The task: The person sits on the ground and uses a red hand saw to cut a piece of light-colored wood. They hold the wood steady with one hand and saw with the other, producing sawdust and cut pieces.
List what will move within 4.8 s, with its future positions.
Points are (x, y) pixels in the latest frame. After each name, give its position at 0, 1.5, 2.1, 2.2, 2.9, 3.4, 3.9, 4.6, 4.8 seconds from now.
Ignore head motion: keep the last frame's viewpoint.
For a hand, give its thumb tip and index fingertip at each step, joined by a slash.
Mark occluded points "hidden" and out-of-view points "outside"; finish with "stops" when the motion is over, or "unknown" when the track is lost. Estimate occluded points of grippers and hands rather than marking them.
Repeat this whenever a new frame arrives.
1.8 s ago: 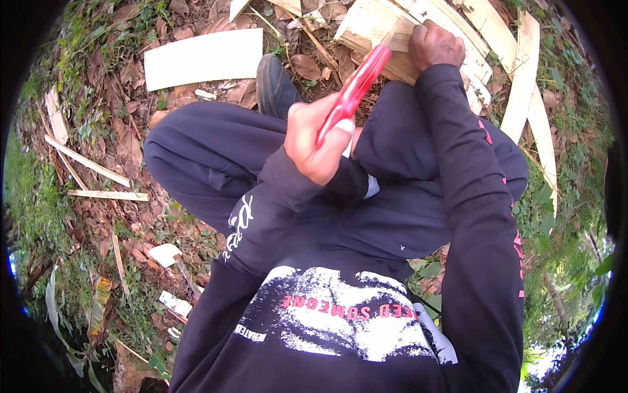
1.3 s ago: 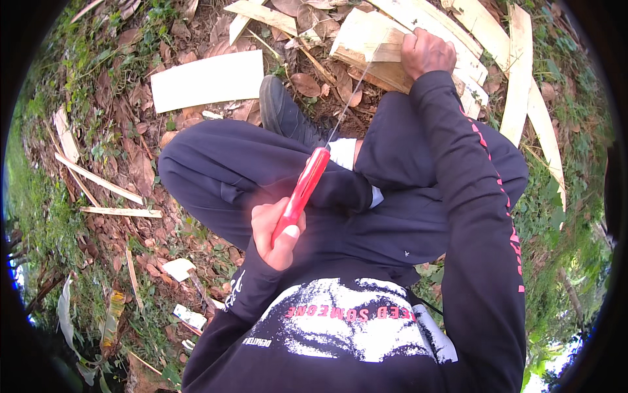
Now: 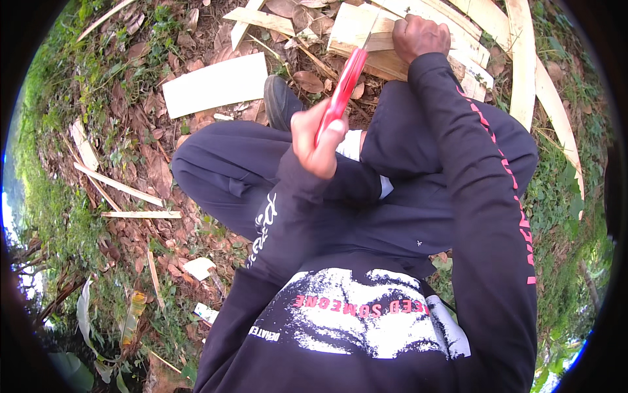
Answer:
red-handled hand saw: (355, 61) (330, 137) (355, 79) (351, 94) (341, 121) (344, 113) (351, 93) (328, 127) (273, 126)
thin light-colored wood strip: (387, 36) (387, 41) (386, 36) (392, 37) (394, 37) (394, 37) (393, 36) (387, 23) (380, 39)
left hand: (340, 133)/(341, 137) (321, 186)/(330, 174) (336, 156)/(336, 153) (334, 163)/(336, 160) (325, 189)/(334, 170) (326, 182)/(333, 170) (335, 161)/(335, 165) (314, 200)/(316, 195) (252, 221)/(272, 200)
right hand: (401, 24)/(408, 31) (404, 25)/(409, 35) (404, 24)/(409, 31) (407, 26)/(411, 33) (409, 22)/(415, 30) (406, 19)/(413, 24) (410, 22)/(418, 28) (404, 11)/(409, 21) (395, 20)/(404, 26)

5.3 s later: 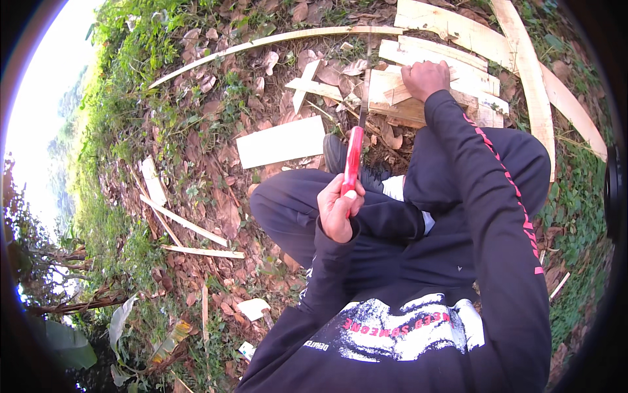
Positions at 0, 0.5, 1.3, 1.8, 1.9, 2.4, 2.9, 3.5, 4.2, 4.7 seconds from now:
red-handled hand saw: (357, 135) (385, 135) (386, 143) (394, 124) (395, 121) (392, 123) (385, 136) (385, 105) (390, 104) (375, 151)
thin light-colored wood strip: (400, 91) (410, 91) (419, 90) (418, 89) (418, 87) (415, 85) (413, 89) (410, 86) (415, 84) (413, 80)
left hand: (350, 193)/(360, 189) (372, 183)/(381, 189) (373, 191)/(384, 197) (392, 171)/(400, 175) (392, 167)/(399, 172) (389, 170)/(396, 176) (369, 189)/(380, 192) (375, 157)/(384, 164) (386, 148)/(394, 156) (356, 202)/(365, 204)
right hand: (407, 68)/(417, 78) (413, 65)/(424, 73) (426, 66)/(437, 71) (422, 67)/(435, 72) (421, 62)/(432, 72) (419, 63)/(429, 74) (422, 64)/(429, 75) (418, 71)/(423, 75) (424, 71)/(429, 72) (421, 64)/(426, 70)

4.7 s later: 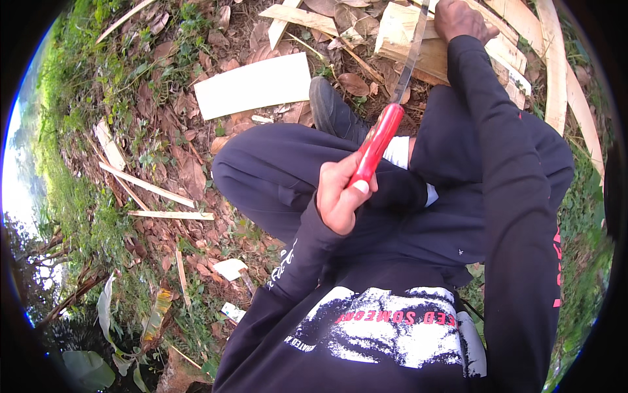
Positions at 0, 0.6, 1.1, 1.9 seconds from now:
red-handled hand saw: (392, 114) (393, 137) (392, 141) (397, 118)
thin light-colored wood strip: (431, 27) (425, 36) (424, 40) (426, 32)
left hand: (363, 184)/(371, 181) (378, 176)/(387, 195) (382, 168)/(386, 198) (383, 155)/(386, 186)

